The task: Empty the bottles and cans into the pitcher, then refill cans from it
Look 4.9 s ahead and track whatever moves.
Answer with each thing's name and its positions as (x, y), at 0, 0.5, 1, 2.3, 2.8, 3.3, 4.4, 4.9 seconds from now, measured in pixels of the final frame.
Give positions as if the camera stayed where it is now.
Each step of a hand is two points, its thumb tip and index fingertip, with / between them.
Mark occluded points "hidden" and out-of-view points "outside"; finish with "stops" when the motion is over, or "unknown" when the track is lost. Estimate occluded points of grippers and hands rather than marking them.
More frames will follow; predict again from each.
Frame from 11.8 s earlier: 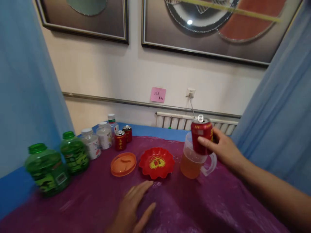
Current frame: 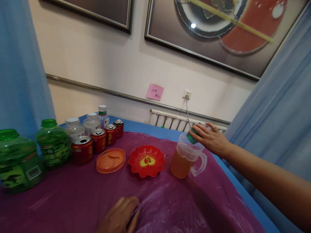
green and white can: (194, 135) (196, 136) (167, 167) (70, 169) (74, 169) stops
red scalloped plastic dish: (146, 161) (146, 161) (146, 161) hidden (149, 168) (155, 129) (186, 120) (194, 119)
right hand: (199, 137)/(190, 134) (203, 137)/(193, 133) (163, 178)/(168, 157) unknown

